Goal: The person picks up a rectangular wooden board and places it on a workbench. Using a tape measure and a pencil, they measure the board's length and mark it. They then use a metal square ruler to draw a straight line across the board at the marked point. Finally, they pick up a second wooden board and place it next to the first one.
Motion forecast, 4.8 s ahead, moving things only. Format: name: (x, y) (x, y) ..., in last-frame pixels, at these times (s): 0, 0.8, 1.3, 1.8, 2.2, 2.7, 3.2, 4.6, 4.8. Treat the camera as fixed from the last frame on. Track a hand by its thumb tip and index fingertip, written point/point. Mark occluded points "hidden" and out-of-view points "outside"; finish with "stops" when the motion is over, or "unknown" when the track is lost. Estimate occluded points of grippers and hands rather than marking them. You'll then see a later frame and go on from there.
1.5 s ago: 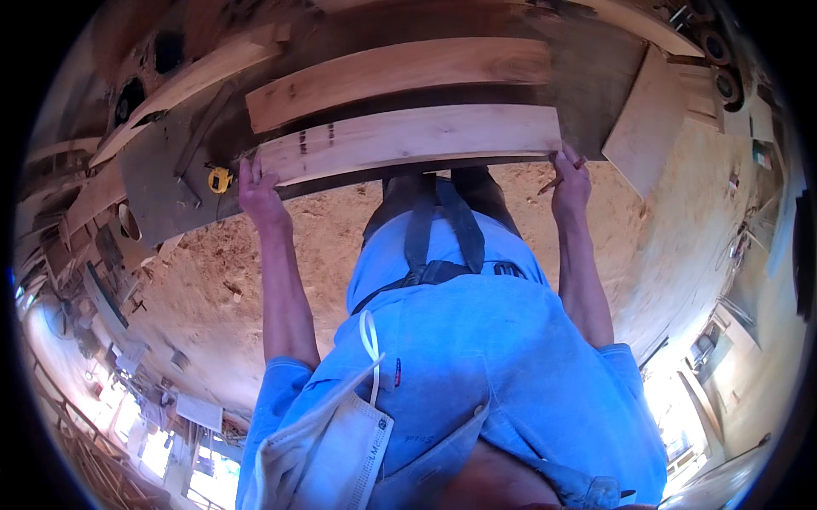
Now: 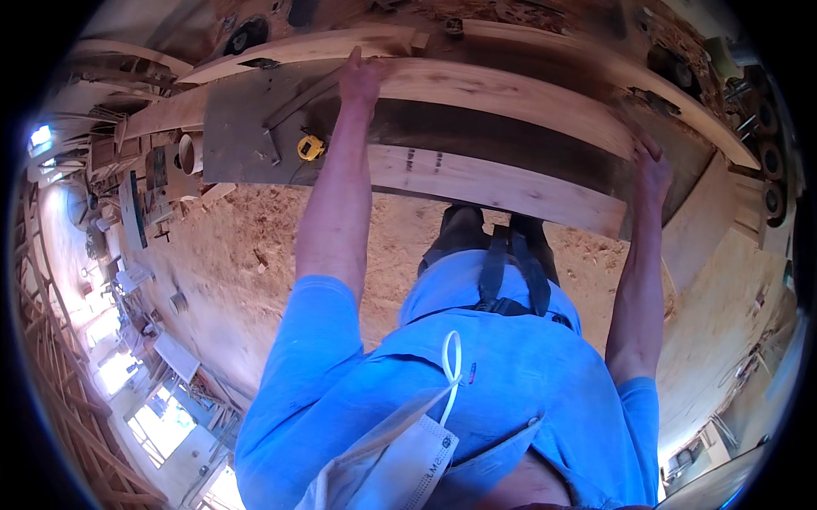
reddish wooden board with knots: (513, 94) (506, 127) (518, 111) (519, 127) (511, 107) (516, 129) stops
red pencil: hidden (632, 209) (666, 217) (644, 220) (634, 182) (631, 217) (611, 257) hidden (589, 257)
left hand: (381, 62)/(353, 51) (365, 88)/(369, 93) (350, 99)/(349, 90) (349, 74)/(347, 72) (374, 58)/(366, 54) (375, 78)/(373, 73) (361, 150)/(372, 144) (360, 138)/(352, 123) (358, 145)/(355, 131)
right hand: (639, 143)/(640, 137) (647, 174)/(640, 167) (684, 204)/(675, 192) (664, 182)/(659, 170) (643, 145)/(644, 135) (634, 175)/(631, 162) (620, 232)/(623, 218) (613, 218)/(610, 208) (606, 222)/(607, 205)

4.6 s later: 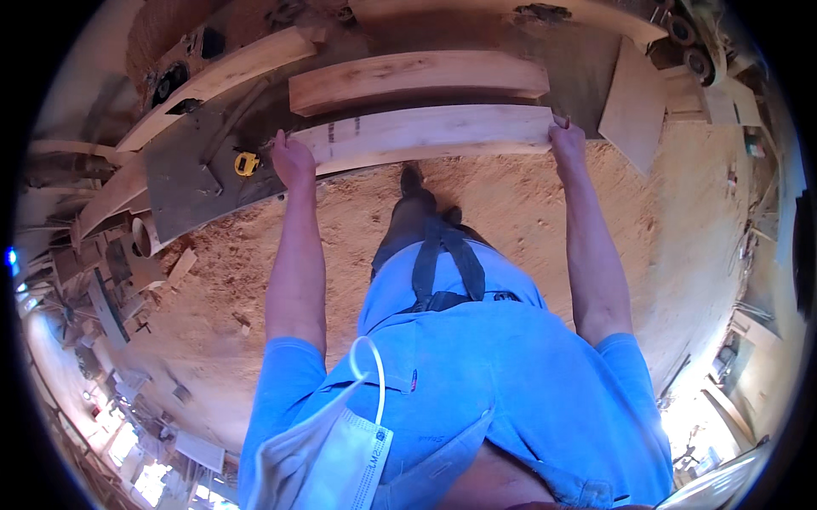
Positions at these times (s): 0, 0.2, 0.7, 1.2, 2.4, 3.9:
pale wooden board with black stamped markings: (428, 130) (425, 135) (421, 136) (422, 117) (415, 113) (416, 122)
left hand: (289, 141)/(278, 133) (289, 148)/(284, 139) (290, 151)/(293, 147) (294, 120)/(303, 119) (299, 93)/(296, 85) (302, 112)/(287, 104)
right hand: (550, 127)/(543, 121) (544, 132)/(540, 119) (543, 136)/(541, 122) (545, 129)/(544, 118) (561, 110)/(560, 113) (557, 102)/(555, 115)

